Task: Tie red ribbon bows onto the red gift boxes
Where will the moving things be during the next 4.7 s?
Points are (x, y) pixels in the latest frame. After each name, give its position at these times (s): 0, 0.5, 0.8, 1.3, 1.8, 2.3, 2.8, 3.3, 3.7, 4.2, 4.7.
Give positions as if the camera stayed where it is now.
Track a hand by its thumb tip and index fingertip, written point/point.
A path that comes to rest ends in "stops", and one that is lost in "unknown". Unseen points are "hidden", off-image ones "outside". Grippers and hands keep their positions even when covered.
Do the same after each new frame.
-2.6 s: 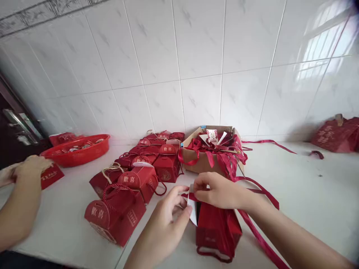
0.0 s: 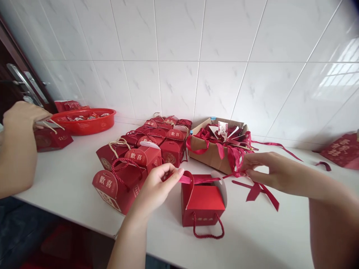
small red gift box with red cord handle: (203, 202) (203, 202) (203, 202) (203, 202) (203, 202) (203, 202) (203, 202) (203, 202) (203, 202) (210, 190) (215, 192)
red satin ribbon: (203, 180) (204, 181) (203, 182) (203, 182) (208, 184) (204, 182) (207, 178) (213, 179) (215, 145) (258, 137) (255, 131)
left hand: (184, 170)/(178, 182) (184, 167)/(184, 163) (178, 162)/(178, 161) (172, 161)/(174, 169) (191, 173)/(188, 181) (177, 163)/(172, 174) (165, 143)/(164, 150) (193, 128)/(200, 128) (216, 125)/(221, 124) (248, 137)/(257, 135) (245, 121)/(241, 126)
right hand: (247, 173)/(254, 178) (228, 178)/(234, 191) (222, 184)/(223, 191) (228, 193)/(233, 188) (225, 199)/(231, 193) (232, 197)/(240, 196) (243, 160)/(243, 178) (265, 131)/(242, 125) (270, 132)/(266, 126) (272, 125)/(262, 124) (263, 121)/(255, 118)

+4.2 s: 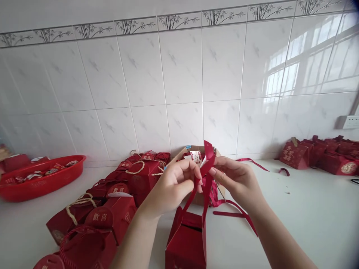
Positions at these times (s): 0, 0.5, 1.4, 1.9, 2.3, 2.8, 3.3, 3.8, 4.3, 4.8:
small red gift box with red cord handle: (187, 241) (191, 244) (196, 241) (198, 239) (196, 238) (195, 239) (195, 235) (195, 233) (193, 238) (193, 238)
red satin ribbon: (203, 183) (199, 178) (178, 193) (179, 190) (178, 185) (179, 186) (180, 184) (177, 184) (195, 172) (192, 173)
left hand: (197, 184)/(199, 183) (189, 172)/(189, 175) (173, 168)/(171, 169) (173, 165)/(172, 163) (176, 164)/(175, 162) (180, 164)/(173, 158) (182, 164)/(176, 159) (175, 161)/(171, 155) (196, 170)/(187, 156) (195, 171)/(193, 174)
right hand: (210, 170)/(206, 168) (204, 167)/(200, 164) (210, 165)/(207, 159) (211, 162)/(215, 139) (209, 164)/(209, 161) (209, 163)/(208, 164) (208, 164)/(208, 165) (213, 160)/(212, 161) (201, 170)/(200, 174) (197, 173)/(194, 168)

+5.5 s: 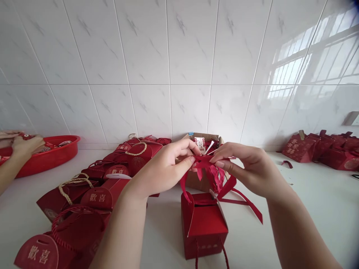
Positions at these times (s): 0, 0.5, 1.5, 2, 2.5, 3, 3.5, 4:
small red gift box with red cord handle: (204, 226) (204, 226) (208, 235) (205, 226) (206, 230) (205, 229) (203, 229) (207, 240)
red satin ribbon: (202, 162) (199, 160) (205, 201) (204, 206) (203, 210) (202, 212) (200, 213) (206, 222)
left hand: (196, 157)/(202, 161) (199, 144)/(192, 157) (148, 202)/(135, 217) (139, 232)/(139, 239) (193, 208)/(185, 205) (194, 211)/(184, 225) (189, 207)/(171, 221) (190, 213)/(174, 221)
right hand: (216, 163)/(212, 168) (212, 164)/(204, 164) (265, 194)/(265, 203) (259, 216)/(263, 221) (214, 201)/(223, 211) (215, 208)/(231, 217) (216, 210)/(229, 215) (231, 210)/(239, 227)

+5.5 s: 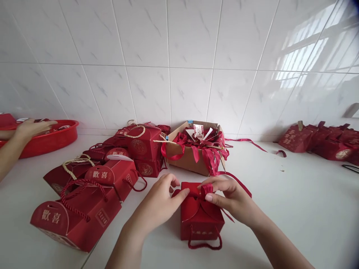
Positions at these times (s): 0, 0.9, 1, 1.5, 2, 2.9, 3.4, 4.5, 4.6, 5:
small red gift box with red cord handle: (201, 214) (201, 221) (203, 221) (205, 220) (209, 223) (206, 222) (203, 225) (202, 217) (202, 218) (201, 224)
red satin ribbon: (203, 193) (192, 190) (193, 186) (191, 192) (194, 190) (209, 183) (201, 189) (199, 191) (199, 192) (196, 195)
left hand: (187, 187)/(180, 190) (205, 188)/(192, 196) (210, 183)/(196, 193) (187, 190)/(179, 196) (199, 193)/(192, 198) (211, 176)/(190, 144) (197, 190)/(192, 194) (192, 191)/(193, 195) (192, 191)/(194, 196) (193, 198)/(189, 198)
right hand: (205, 196)/(202, 199) (198, 195)/(196, 201) (198, 196)/(196, 202) (201, 192)/(201, 199) (203, 192)/(199, 198) (204, 192)/(207, 210) (203, 192)/(208, 189) (204, 192)/(199, 196) (203, 192)/(200, 199) (202, 194)/(200, 205)

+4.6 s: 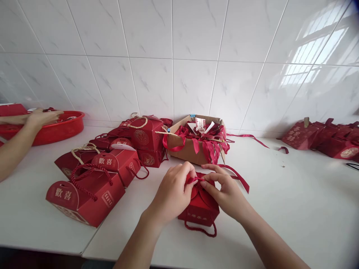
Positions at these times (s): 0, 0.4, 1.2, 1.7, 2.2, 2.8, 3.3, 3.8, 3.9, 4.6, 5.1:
small red gift box with red cord handle: (199, 203) (198, 207) (188, 206) (192, 211) (194, 212) (194, 216) (192, 215) stops
red satin ribbon: (197, 179) (194, 182) (194, 179) (197, 190) (198, 191) (197, 196) (197, 204) (196, 199) (195, 200) (193, 204) (194, 208)
left hand: (190, 179)/(192, 183) (191, 184)/(187, 184) (190, 180)/(195, 185) (189, 188)/(193, 192) (188, 191)/(194, 193) (188, 191)/(191, 196) (190, 190)/(190, 197) (190, 184)/(191, 191) (194, 189)/(194, 193) (185, 192)/(193, 202) (195, 191)/(186, 195)
right hand: (201, 180)/(198, 186) (200, 181)/(198, 190) (198, 183)/(193, 183) (203, 182)/(200, 179) (208, 189)/(213, 199) (199, 186)/(194, 179) (206, 199)/(189, 209) (205, 195)/(189, 213) (205, 197)/(189, 213) (206, 194)/(190, 212) (208, 195)/(191, 211)

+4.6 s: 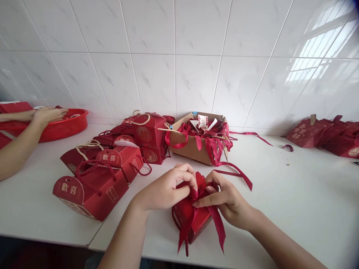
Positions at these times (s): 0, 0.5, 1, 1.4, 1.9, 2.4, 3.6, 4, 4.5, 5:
left hand: (188, 188)/(195, 198) (198, 188)/(189, 191) (199, 196)/(186, 188) (202, 183)/(187, 187) (203, 201)/(182, 189) (200, 188)/(184, 190) (201, 192)/(185, 194) (196, 187)/(182, 188) (186, 186)/(188, 193) (187, 186)/(186, 190)
right hand: (209, 191)/(193, 208) (211, 191)/(194, 207) (209, 189)/(207, 191) (210, 186)/(207, 182) (210, 183)/(210, 184) (208, 185)/(210, 186) (216, 177)/(219, 179) (217, 176)/(218, 174) stops

